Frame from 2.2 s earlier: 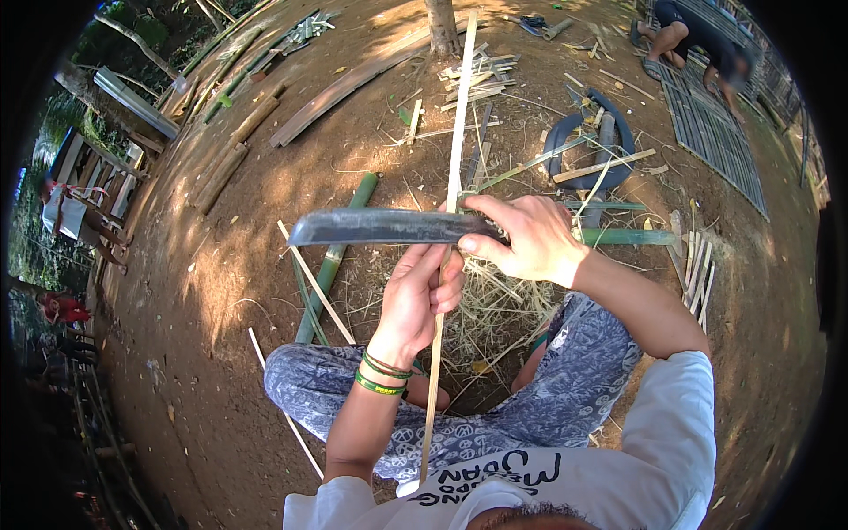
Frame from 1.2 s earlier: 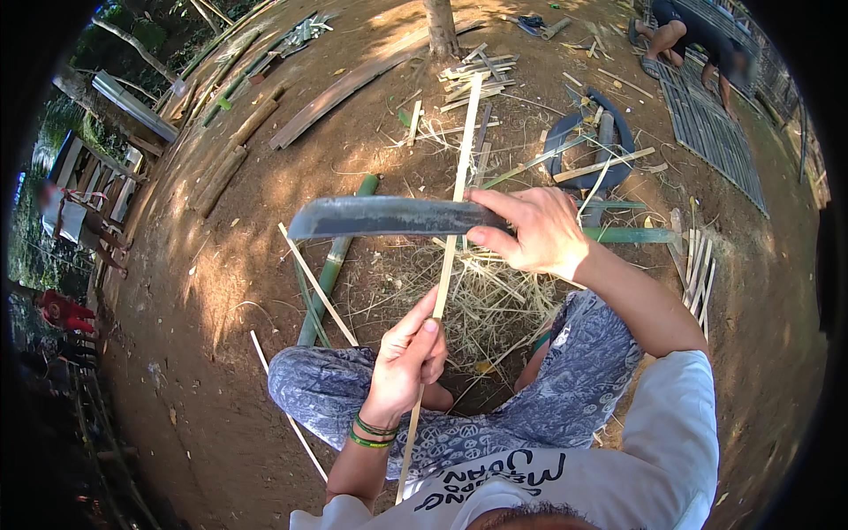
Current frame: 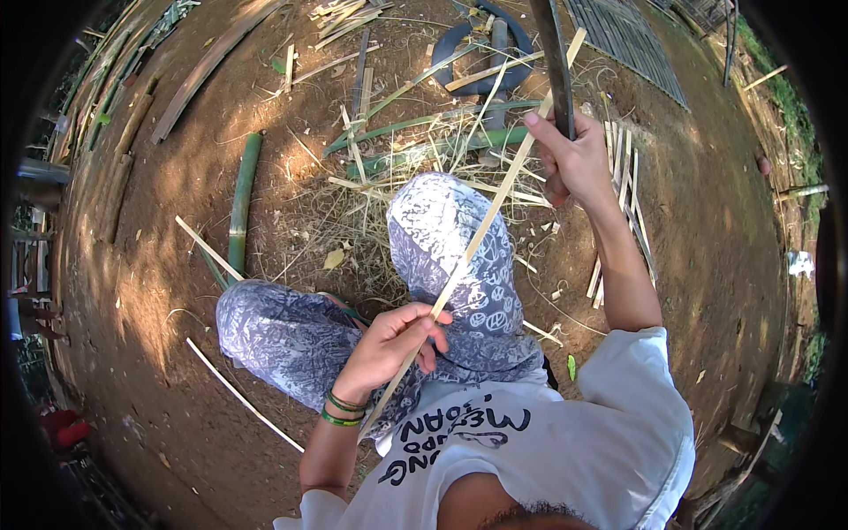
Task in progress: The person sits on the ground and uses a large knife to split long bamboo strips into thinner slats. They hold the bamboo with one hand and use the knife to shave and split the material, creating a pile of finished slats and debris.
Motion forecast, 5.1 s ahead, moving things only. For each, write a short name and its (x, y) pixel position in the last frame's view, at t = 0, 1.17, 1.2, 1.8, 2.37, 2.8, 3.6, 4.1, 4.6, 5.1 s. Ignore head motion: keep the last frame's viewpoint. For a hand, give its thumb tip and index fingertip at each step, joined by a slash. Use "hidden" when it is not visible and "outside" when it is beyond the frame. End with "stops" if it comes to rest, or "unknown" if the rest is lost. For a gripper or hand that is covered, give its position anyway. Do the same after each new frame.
large machete knife: (553, 53) (399, 219) (396, 228) (388, 246) (381, 263) (381, 269) (372, 260) (378, 245) (400, 190) (389, 268)
long thin bamboo strip: (480, 236) (430, 272) (427, 272) (426, 273) (421, 254) (411, 246) (411, 230) (414, 230) (414, 269) (429, 243)
left hand: (433, 308)/(450, 310) (434, 268)/(453, 287) (434, 267)/(450, 286) (429, 270)/(439, 289) (412, 288)/(419, 316) (403, 303)/(418, 304) (404, 297)/(421, 299) (403, 318)/(419, 320) (392, 373)/(405, 369) (420, 299)/(434, 296)
right hand: (527, 117)/(538, 138) (454, 270)/(471, 202) (452, 273)/(469, 204) (440, 277)/(462, 200) (427, 291)/(453, 205) (427, 295)/(449, 205) (431, 277)/(452, 200) (431, 272)/(453, 200) (448, 246)/(467, 193) (435, 291)/(455, 206)

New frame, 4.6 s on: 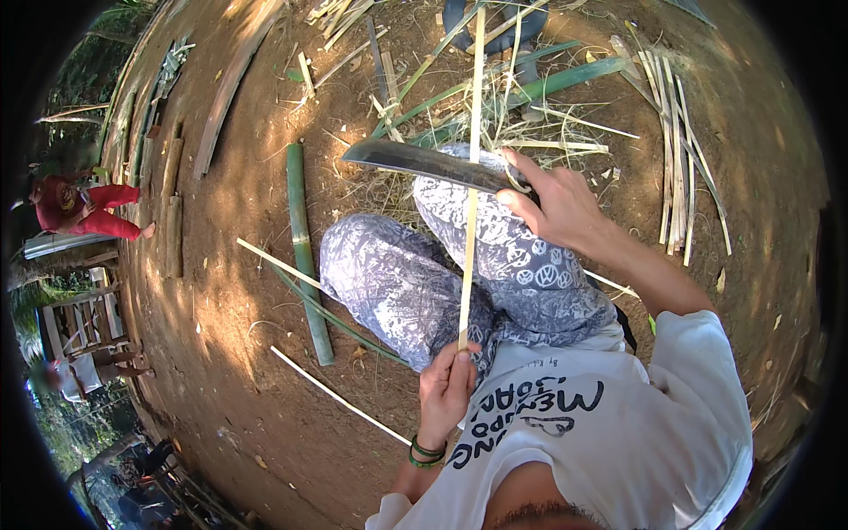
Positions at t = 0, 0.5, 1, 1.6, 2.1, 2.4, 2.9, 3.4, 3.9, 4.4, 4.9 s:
large machete knife: (437, 164) (442, 243) (437, 230) (462, 91) (423, 207) (427, 179) (428, 218) (445, 149) (440, 201) (440, 218) (439, 229)
long thin bamboo strip: (470, 238) (478, 210) (475, 219) (477, 236) (458, 227) (465, 229) (468, 236) (477, 287) (480, 256) (477, 258) (472, 274)
left hand: (463, 347)/(476, 341) (478, 268)/(493, 263) (474, 305)/(487, 299) (468, 331)/(482, 327) (458, 260)/(477, 264) (459, 304)/(476, 306) (467, 314)/(481, 314) (463, 376)/(475, 373) (474, 329)/(485, 326) (471, 353)/(479, 348) (464, 387)/(473, 381)
right hand: (497, 210)/(506, 153) (492, 258)/(495, 168) (490, 256)/(496, 171) (509, 135)/(515, 100) (479, 225)/(480, 155) (482, 212)/(487, 149) (480, 234)/(491, 158) (495, 190)/(504, 149) (496, 225)/(499, 152) (492, 237)/(503, 156) (492, 245)/(499, 159)

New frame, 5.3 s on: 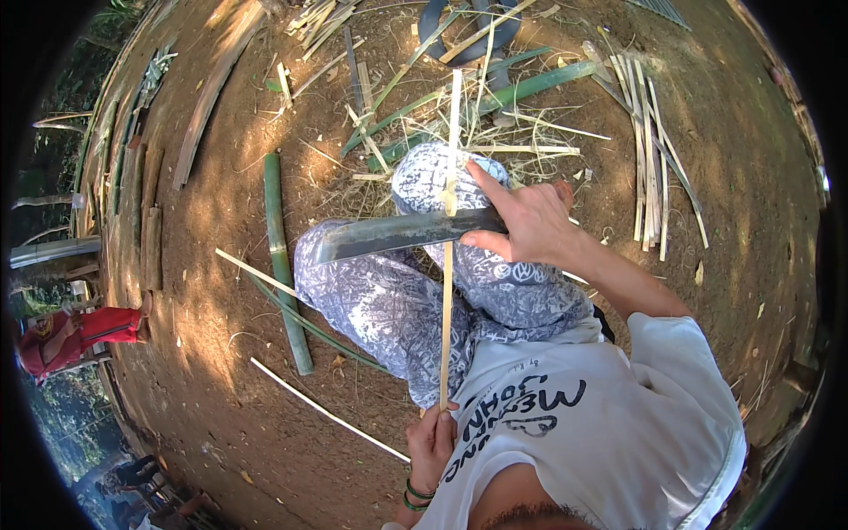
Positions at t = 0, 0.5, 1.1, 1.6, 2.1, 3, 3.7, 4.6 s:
large machete knife: (416, 231) (421, 210) (449, 141) (494, 71) (580, 20) (517, 125) (461, 66) outside
long thin bamboo strip: (447, 298) (455, 325) (476, 318) (468, 309) (493, 278) (192, 178) (266, 367) (438, 248)
left hand: (445, 412)/(454, 407) (448, 438)/(455, 433) (443, 459)/(450, 457) (438, 437)/(445, 435) (435, 431)/(442, 430) (236, 279)/(235, 267) (358, 248)/(360, 240) (372, 432)/(388, 422)
right hand: (467, 242)/(473, 158) (474, 229)/(486, 154) (498, 179)/(512, 141) (510, 164)/(501, 167) (552, 57)/(570, 78) (514, 190)/(529, 154) (439, 132)/(419, 148) (514, 20)/(496, 20)

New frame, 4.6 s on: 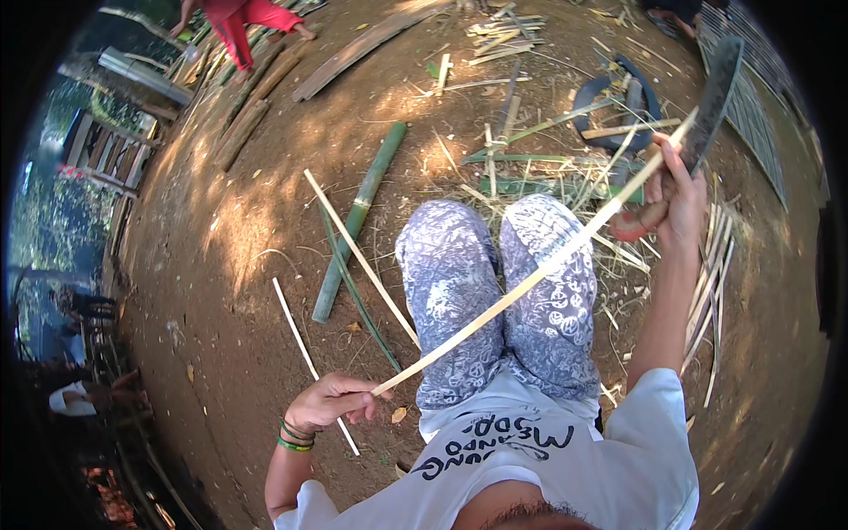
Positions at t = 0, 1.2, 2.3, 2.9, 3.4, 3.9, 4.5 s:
large machete knife: (705, 119) (653, 209) (635, 161) (595, 113) (504, 236) (512, 245) (554, 214)
long thin bamboo strip: (537, 278) (535, 208) (520, 194) (514, 171) (540, 258) (555, 263) (545, 281)
left hand: (374, 399)/(391, 398) (496, 260)/(528, 258) (490, 245)/(504, 206) (521, 161)/(539, 153) (534, 267)/(539, 291) (546, 275)/(540, 303) (527, 300)/(545, 287)
right hand: (668, 145)/(655, 136) (608, 254)/(631, 222) (617, 255)/(610, 255) (611, 223)/(618, 219) (546, 284)/(573, 278) (553, 288)/(585, 287) (581, 270)/(595, 273)

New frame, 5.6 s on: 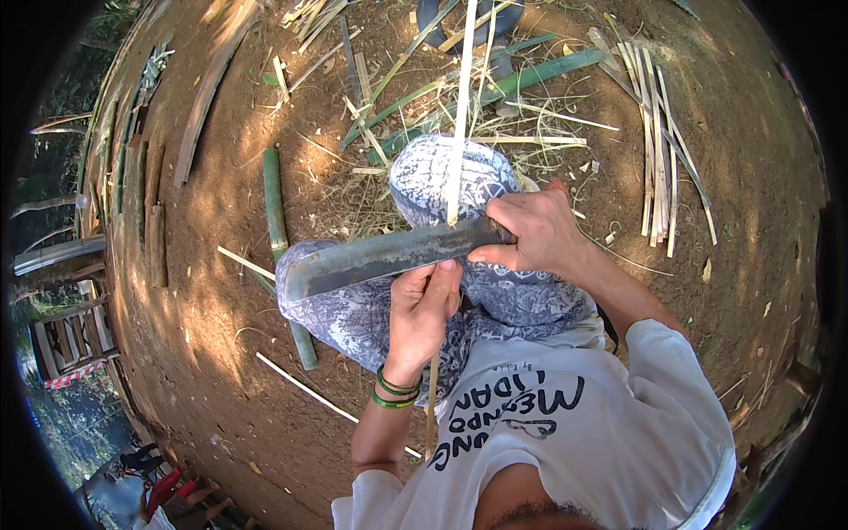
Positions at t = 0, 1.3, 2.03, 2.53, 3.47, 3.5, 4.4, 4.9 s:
large machete knife: (404, 253) (472, 60) outside outside (393, 215) (395, 219) (387, 232) (393, 225)
long thin bamboo strip: (452, 219) (451, 263) (448, 212) (443, 212) (420, 197) (422, 198) (428, 205) (430, 248)
left hand: (447, 259)/(462, 278) (435, 366)/(434, 332) (409, 341)/(407, 314) (409, 331)/(405, 321) (419, 228)/(437, 227) (421, 230)/(438, 229) (436, 244)/(437, 208) (434, 288)/(437, 254)
right hand: (473, 265)/(513, 230) (530, 96)/(557, 95) (524, 23)/(527, 45) outside (465, 236)/(497, 218) (464, 237)/(497, 219) (455, 249)/(493, 227) (456, 245)/(494, 224)

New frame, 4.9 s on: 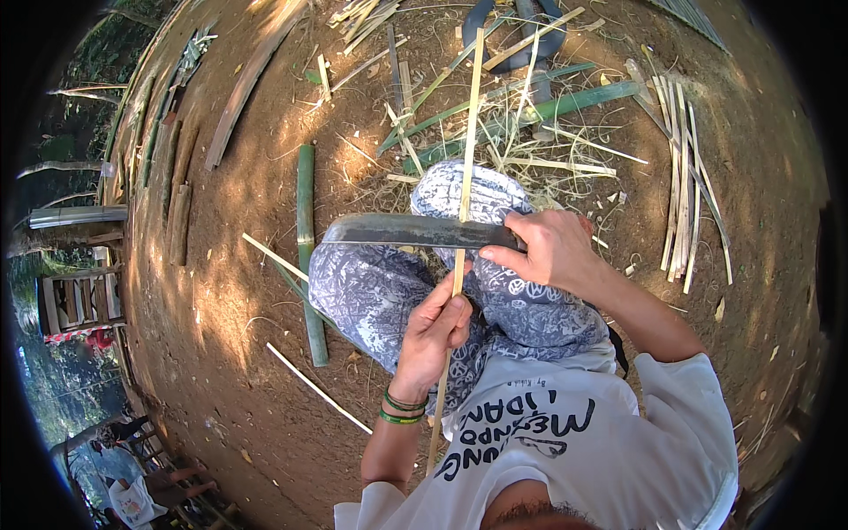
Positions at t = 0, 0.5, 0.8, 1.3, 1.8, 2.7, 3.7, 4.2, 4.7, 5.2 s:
large machete knife: (427, 232) (424, 247) (428, 240) (447, 207) (460, 163) (432, 245) (433, 250) (434, 254) (442, 223) (444, 254)
long thin bamboo strip: (460, 258) (450, 282) (450, 301) (452, 344) (440, 310) (457, 222) (463, 227) (461, 272) (455, 310) (474, 259)
left hand: (460, 298)/(465, 265) (450, 356)/(453, 321) (445, 390)/(449, 357) (440, 445)/(446, 421) (437, 394)/(446, 368) (461, 250)/(468, 268) (464, 262)/(473, 273) (460, 311)/(467, 315) (446, 382)/(453, 384) (469, 307)/(476, 311)
right hand: (486, 259)/(523, 243) (489, 265)/(524, 246) (492, 264)/(527, 244) (503, 247)/(535, 231) (528, 229)/(539, 233) (491, 272)/(533, 258) (490, 270)/(529, 254) (495, 275)/(532, 259) (499, 261)/(532, 245) (503, 276)/(538, 253)

